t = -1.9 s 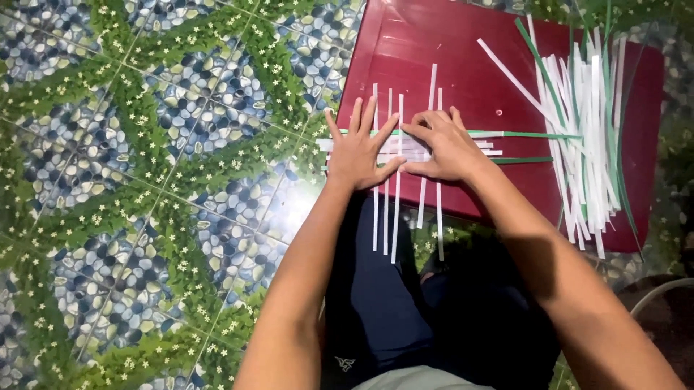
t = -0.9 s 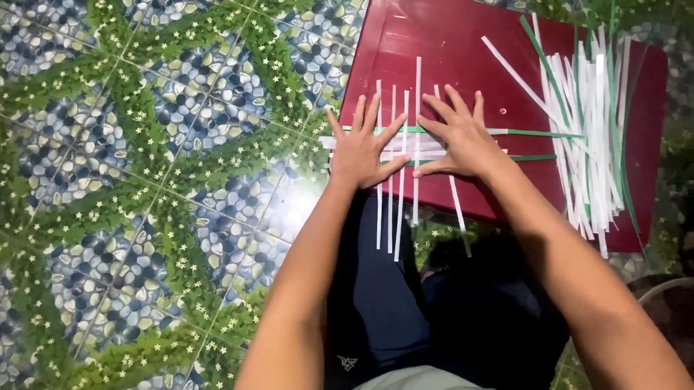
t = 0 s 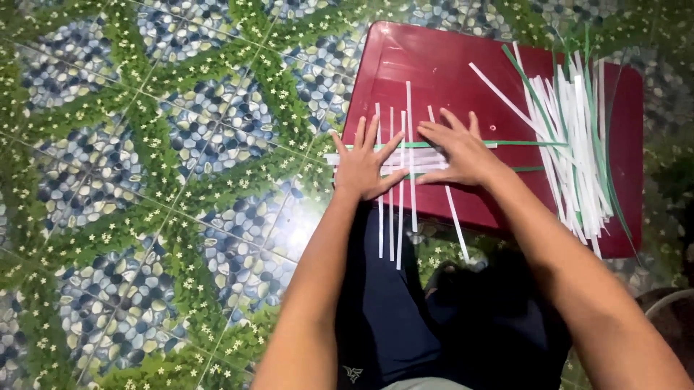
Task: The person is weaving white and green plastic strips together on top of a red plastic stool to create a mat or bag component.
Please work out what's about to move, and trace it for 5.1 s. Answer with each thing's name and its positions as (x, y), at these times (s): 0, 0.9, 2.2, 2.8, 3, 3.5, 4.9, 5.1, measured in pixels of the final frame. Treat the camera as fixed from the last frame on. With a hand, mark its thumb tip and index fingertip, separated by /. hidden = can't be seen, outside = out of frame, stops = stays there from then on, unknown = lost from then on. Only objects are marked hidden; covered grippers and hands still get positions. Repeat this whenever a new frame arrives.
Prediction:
white plastic strip: (446, 182) (446, 181) (421, 178) (420, 178) (420, 178) (421, 178) (421, 170) (421, 170)
right hand: (419, 188)/(418, 131) (448, 194)/(435, 146) (423, 189)/(420, 140) (418, 184)/(416, 137) (420, 186)/(416, 138) (421, 195)/(414, 138) (411, 232)/(416, 229) (396, 259)/(395, 259)

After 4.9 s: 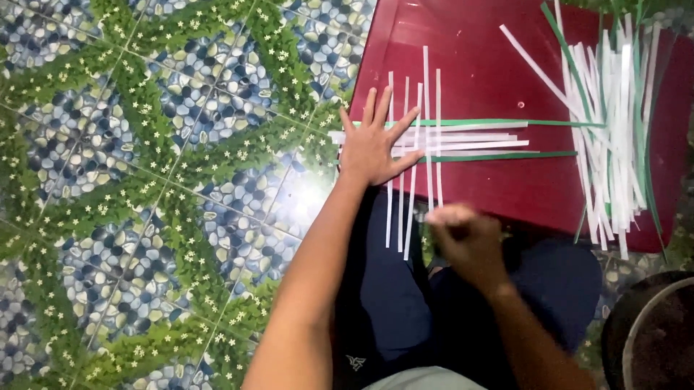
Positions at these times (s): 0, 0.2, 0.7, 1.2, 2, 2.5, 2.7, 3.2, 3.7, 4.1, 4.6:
right hand: (426, 224)/(432, 220) (407, 249)/(406, 247) (412, 237)/(402, 249) (415, 232)/(406, 234) (399, 244)/(394, 252) (386, 244)/(385, 251) (388, 239)/(384, 244) (387, 242)/(399, 272) (432, 231)/(426, 227) (437, 215)/(436, 218) (425, 229)/(426, 240)

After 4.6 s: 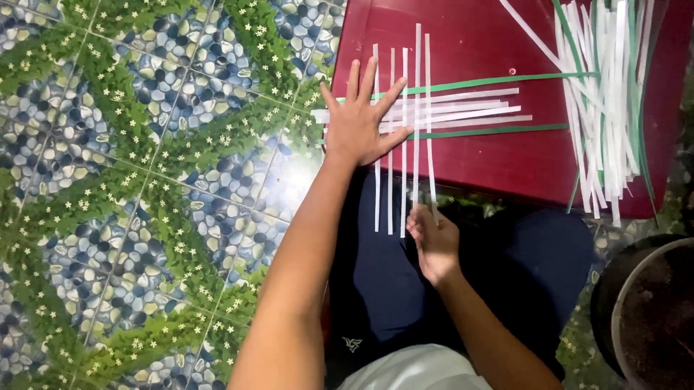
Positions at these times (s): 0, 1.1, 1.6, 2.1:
white plastic strip: (418, 116) (417, 135) stops
right hand: (414, 209)/(416, 221) (437, 218)/(427, 223) (434, 229)/(428, 237) (439, 225)/(430, 227)

